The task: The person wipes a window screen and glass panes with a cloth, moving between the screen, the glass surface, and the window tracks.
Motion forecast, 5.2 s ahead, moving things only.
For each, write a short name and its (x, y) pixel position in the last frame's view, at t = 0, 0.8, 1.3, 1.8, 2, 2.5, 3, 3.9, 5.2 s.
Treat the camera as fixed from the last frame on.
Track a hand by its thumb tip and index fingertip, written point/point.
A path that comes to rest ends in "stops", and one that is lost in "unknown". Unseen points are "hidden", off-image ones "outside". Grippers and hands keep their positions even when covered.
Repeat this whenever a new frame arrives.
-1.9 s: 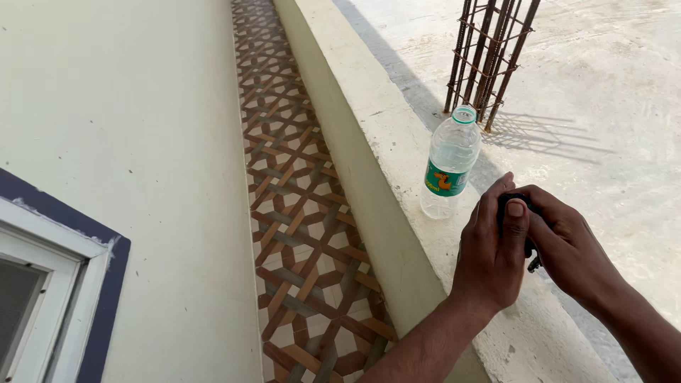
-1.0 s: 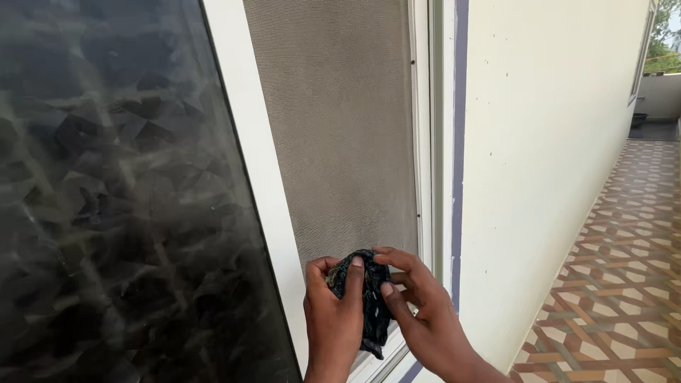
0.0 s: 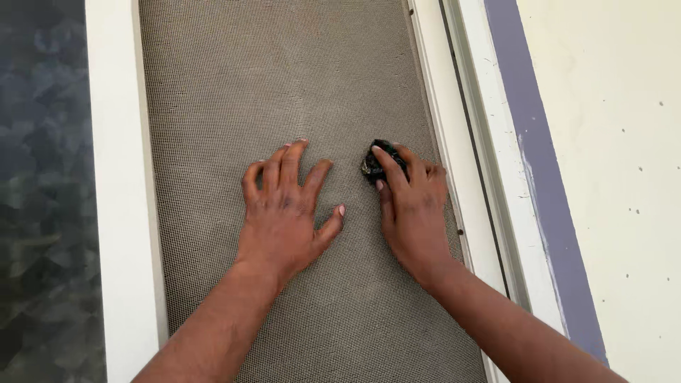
dark crumpled cloth: (382, 163) (347, 78) (364, 33) (359, 32) (341, 46) (336, 82) (374, 53) (212, 28) (327, 141)
left hand: (341, 208)/(322, 161) (302, 135)/(288, 100) (300, 136)/(286, 103) (298, 137)/(283, 107) (297, 134)/(281, 106) (294, 122)/(275, 99) (291, 162)/(285, 130) (201, 135)/(191, 135) (265, 183)/(282, 141)
right hand: (383, 184)/(378, 148) (351, 88)/(347, 63) (373, 47)/(365, 20) (370, 46)/(358, 21) (348, 67)/(336, 44) (348, 105)/(333, 78) (389, 75)/(382, 39) (228, 51)/(211, 18) (363, 152)/(331, 144)

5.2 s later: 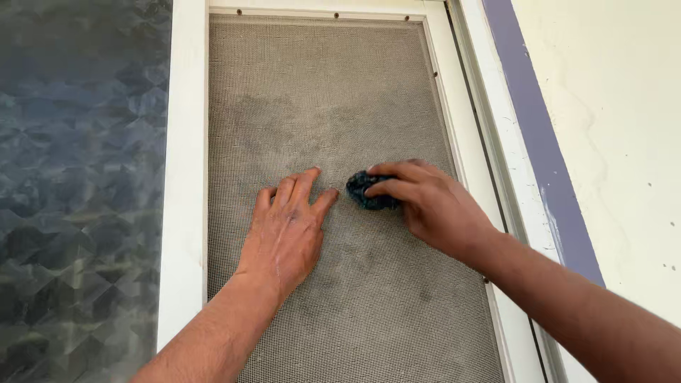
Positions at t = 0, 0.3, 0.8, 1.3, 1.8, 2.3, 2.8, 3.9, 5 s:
dark crumpled cloth: (369, 190) (415, 146) (421, 210) (413, 207) (434, 100) (450, 97) (463, 221) (504, 322) (504, 320)
left hand: (310, 225)/(327, 188) (339, 231)/(328, 191) (340, 234)/(329, 191) (342, 234)/(330, 191) (341, 235)/(329, 192) (341, 233)/(331, 190) (335, 237)/(327, 198) (357, 303)/(357, 263) outside/(375, 342)
right hand: (402, 201)/(373, 193) (442, 159)/(418, 148) (460, 223)/(423, 214) (450, 215)/(416, 211) (468, 111)/(442, 101) (469, 110)/(447, 83) (500, 239)/(461, 223) (540, 350)/(495, 310) (537, 347)/(496, 313)

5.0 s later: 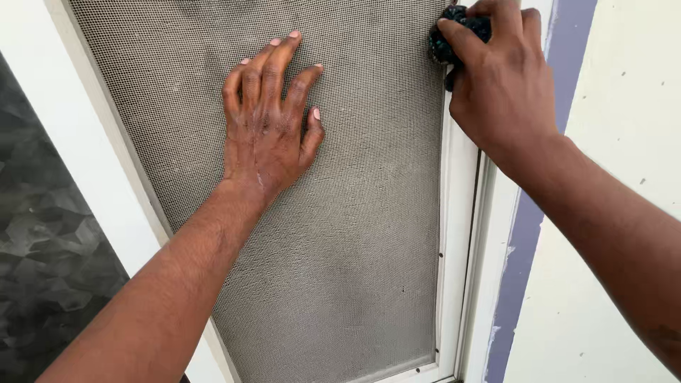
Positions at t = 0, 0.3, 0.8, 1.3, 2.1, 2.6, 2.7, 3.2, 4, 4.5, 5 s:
dark crumpled cloth: (455, 38) (449, 143) (453, 185) (453, 194) (451, 273) (446, 296) (447, 283) (446, 340) outside outside outside
left hand: (310, 111)/(313, 67) (320, 113)/(318, 63) (324, 137)/(320, 88) (355, 216)/(371, 171) (347, 243)/(371, 215) (330, 314)/(383, 286) (329, 316)/(383, 288) (319, 362)/(366, 325) outside outside/(342, 376) (425, 362)/(423, 316)
right hand: (481, 67)/(449, 29) (453, 165)/(437, 133) (468, 206)/(436, 173) (473, 219)/(439, 185) (464, 314)/(435, 265) (467, 328)/(438, 285) (464, 311)/(442, 268) (460, 379)/(432, 334) outside outside outside

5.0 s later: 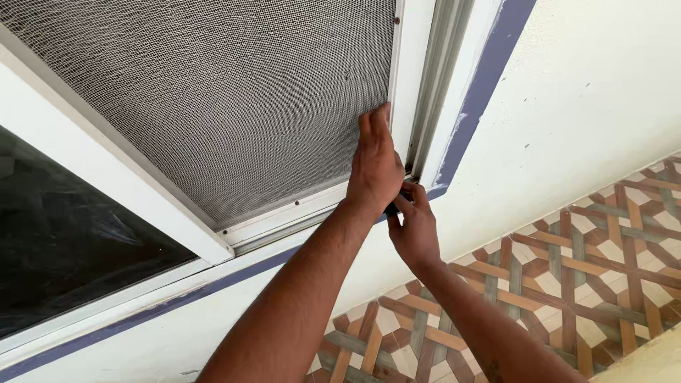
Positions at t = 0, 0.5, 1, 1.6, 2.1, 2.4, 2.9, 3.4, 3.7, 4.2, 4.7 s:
dark crumpled cloth: (398, 202) (377, 165) (371, 160) (333, 193) (332, 143) outside outside outside outside outside outside
white-framed sliding mesh screen: (239, 80) (239, 80) (216, 33) outside outside outside hidden hidden hidden hidden hidden
left hand: (387, 155)/(387, 107) (359, 115)/(368, 83) (316, 123)/(325, 100) (335, 90)/(336, 38) (246, 31)/outside (191, 46)/outside (37, 22)/outside outside unknown
right hand: (393, 214)/(388, 195) (380, 175)/(378, 148) (379, 167)/(377, 140) (334, 194)/(333, 174) (343, 137)/(333, 110) outside outside outside outside outside outside

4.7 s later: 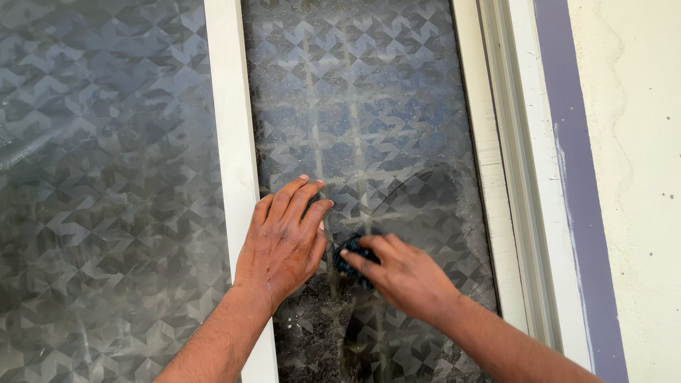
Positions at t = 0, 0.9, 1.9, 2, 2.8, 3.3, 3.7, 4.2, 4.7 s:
dark crumpled cloth: (358, 259) (319, 172) (339, 74) (400, 33) (368, 2) outside outside (306, 17) (261, 30)
left hand: (319, 231)/(323, 204) (302, 180)/(300, 156) (307, 94)/(301, 73) (310, 90)/(300, 79) (302, 43)/(289, 34) (267, 11)/outside outside outside outside
right hand: (373, 271)/(345, 253) (350, 185)/(323, 165) (366, 95)/(344, 69) (404, 56)/(390, 26) (385, 22)/outside outside outside (326, 42)/(304, 20) (279, 52)/(255, 26)

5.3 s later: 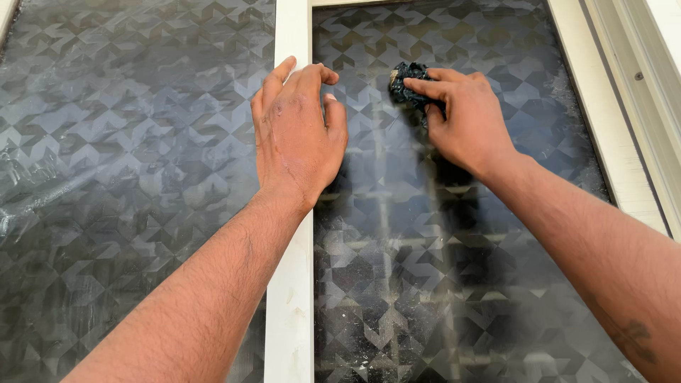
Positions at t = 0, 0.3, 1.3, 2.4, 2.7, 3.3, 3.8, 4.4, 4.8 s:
dark crumpled cloth: (411, 85) (338, 248) outside (571, 306) (579, 195) (573, 165) (561, 126) outside (566, 140)
left hand: (327, 94)/(331, 81) (323, 99)/(327, 84) (334, 184)/(344, 162) (327, 223)/(343, 200) (324, 222)/(341, 198) (391, 260)/(391, 238) (423, 249)/(416, 225) outside/(426, 376) (408, 320)/(403, 293)
right hand: (424, 118)/(394, 93) (376, 251)/(334, 243) outside (645, 348)/(588, 315) (628, 227)/(585, 184) (612, 192)/(567, 146) (582, 145)/(550, 110) outside (601, 168)/(559, 126)

